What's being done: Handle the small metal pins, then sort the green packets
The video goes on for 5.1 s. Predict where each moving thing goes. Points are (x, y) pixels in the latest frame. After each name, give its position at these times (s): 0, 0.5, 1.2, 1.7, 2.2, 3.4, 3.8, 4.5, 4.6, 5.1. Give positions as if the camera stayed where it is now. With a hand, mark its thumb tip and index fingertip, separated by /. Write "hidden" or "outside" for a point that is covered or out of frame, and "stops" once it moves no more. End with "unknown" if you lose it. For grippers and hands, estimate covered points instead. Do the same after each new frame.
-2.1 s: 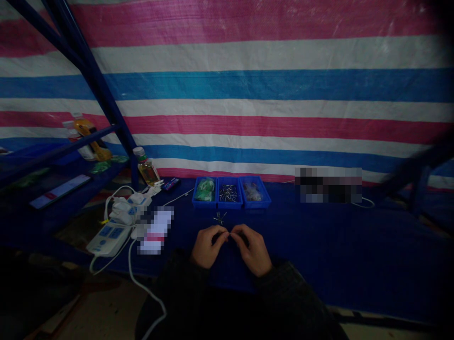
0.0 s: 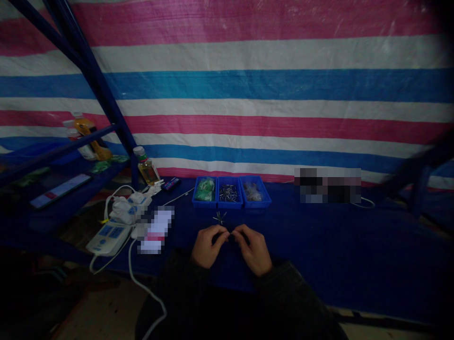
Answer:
small metal pin: (231, 233) (230, 230) (226, 208) hidden hidden hidden hidden hidden hidden hidden
small metal pin: hidden hidden hidden (223, 216) (228, 221) (230, 233) stops
left hand: (229, 233)/(230, 240) (226, 230)/(227, 236) (220, 225)/(221, 230) (220, 226)/(222, 230) (220, 225)/(220, 219) (230, 233)/(232, 237) stops
right hand: (235, 232)/(234, 239) (237, 230)/(234, 234) (229, 207)/(225, 204) (227, 215)/(224, 217) (237, 220)/(232, 221) (234, 234)/(229, 234) (235, 233)/(232, 236) (237, 233)/(233, 235) (238, 232)/(234, 235) (240, 231)/(236, 227)

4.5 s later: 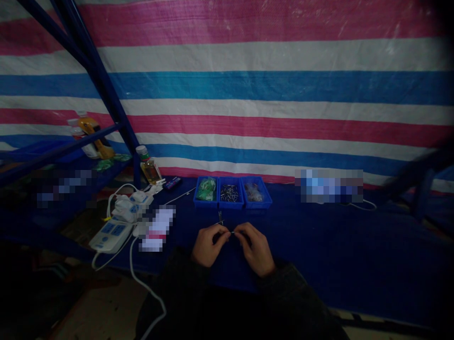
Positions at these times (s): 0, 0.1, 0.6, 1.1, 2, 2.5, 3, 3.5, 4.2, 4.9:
right hand: (238, 233)/(234, 235) (239, 232)/(235, 236) (241, 232)/(237, 227) (240, 231)/(237, 236) (241, 230)/(237, 233) (239, 231)/(235, 233) (239, 231)/(235, 225) (241, 230)/(237, 233) (236, 233)/(236, 243) (237, 233)/(234, 236)

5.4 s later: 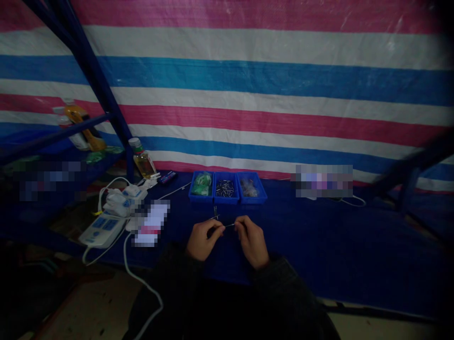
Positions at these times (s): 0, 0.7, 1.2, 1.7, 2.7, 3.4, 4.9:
small metal pin: (230, 225) (219, 209) hidden hidden hidden hidden hidden
small metal pin: hidden hidden (218, 215) (219, 221) (223, 228) (226, 228) (227, 226)
left hand: (224, 227)/(225, 233) (213, 218)/(214, 223) (213, 218)/(215, 222) (219, 223)/(220, 222) (222, 225)/(224, 227) (225, 229)/(227, 233) (223, 227)/(225, 233)
right hand: (238, 223)/(236, 229) (223, 211)/(218, 209) (223, 214)/(219, 217) (224, 219)/(219, 222) (230, 228)/(222, 227) (231, 229)/(226, 231) (233, 224)/(229, 229)

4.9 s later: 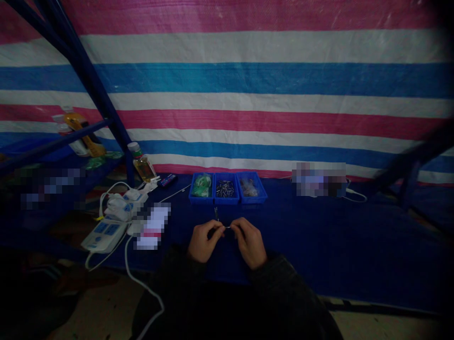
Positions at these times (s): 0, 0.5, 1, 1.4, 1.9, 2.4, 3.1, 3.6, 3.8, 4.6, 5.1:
small metal pin: (228, 227) (226, 226) (227, 225) (226, 227) (226, 229) (227, 226) (230, 183) hidden hidden hidden hidden
small metal pin: hidden hidden hidden hidden hidden hidden hidden (219, 219) (222, 219) (226, 228) (226, 228)
left hand: (224, 228)/(226, 234) (223, 227)/(225, 232) (222, 226)/(224, 231) (224, 227)/(226, 233) (225, 228)/(227, 234) (224, 227)/(225, 231) (214, 220)/(215, 222) (215, 221)/(216, 221) (216, 221)/(217, 222) (226, 230)/(228, 231) (225, 228)/(228, 233)
right hand: (234, 225)/(230, 230) (233, 227)/(227, 229) (235, 225)/(230, 231) (232, 228)/(228, 230) (230, 228)/(227, 232) (234, 226)/(231, 231) (234, 187)/(232, 185) (218, 222)/(220, 219) (223, 219)/(223, 221) (231, 229)/(225, 230) (230, 228)/(226, 231)

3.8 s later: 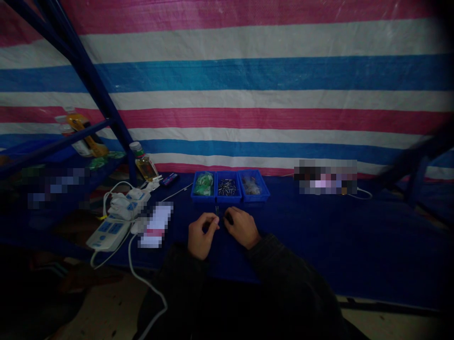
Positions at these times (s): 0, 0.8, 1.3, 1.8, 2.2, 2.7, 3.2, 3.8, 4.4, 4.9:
small metal pin: (224, 217) (229, 226) stops
left hand: (218, 219)/(219, 221) (229, 228)/(231, 229) stops
right hand: (226, 218)/(226, 219) (234, 227)/(227, 229) stops

